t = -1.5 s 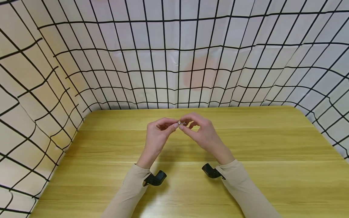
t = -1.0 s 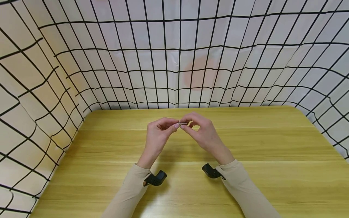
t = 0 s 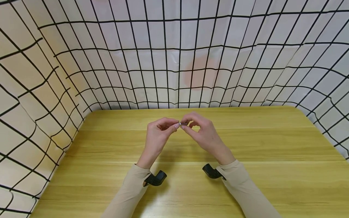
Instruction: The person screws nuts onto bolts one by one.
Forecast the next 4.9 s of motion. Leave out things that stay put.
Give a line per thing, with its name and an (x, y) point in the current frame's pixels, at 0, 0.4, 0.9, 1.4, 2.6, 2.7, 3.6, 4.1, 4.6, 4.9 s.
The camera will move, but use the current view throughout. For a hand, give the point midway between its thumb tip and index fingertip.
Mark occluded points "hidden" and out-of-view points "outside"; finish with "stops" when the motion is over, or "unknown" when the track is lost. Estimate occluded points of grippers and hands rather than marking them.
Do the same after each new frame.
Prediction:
small metal bolt: (183, 124) (182, 123) (183, 124) (183, 123) (180, 124) (180, 123) (178, 128) (180, 130) (180, 133) (180, 134)
small metal nut: (180, 124) (180, 123) (180, 124) (180, 123) (178, 123) (177, 123) (176, 128) (178, 129) (177, 133) (178, 134)
left hand: (186, 123) (186, 123) (186, 123) (186, 123) (184, 122) (183, 123) (182, 127) (184, 128) (184, 132) (184, 133)
right hand: (188, 126) (188, 125) (187, 125) (188, 126) (188, 124) (188, 124) (186, 128) (188, 130) (188, 133) (188, 134)

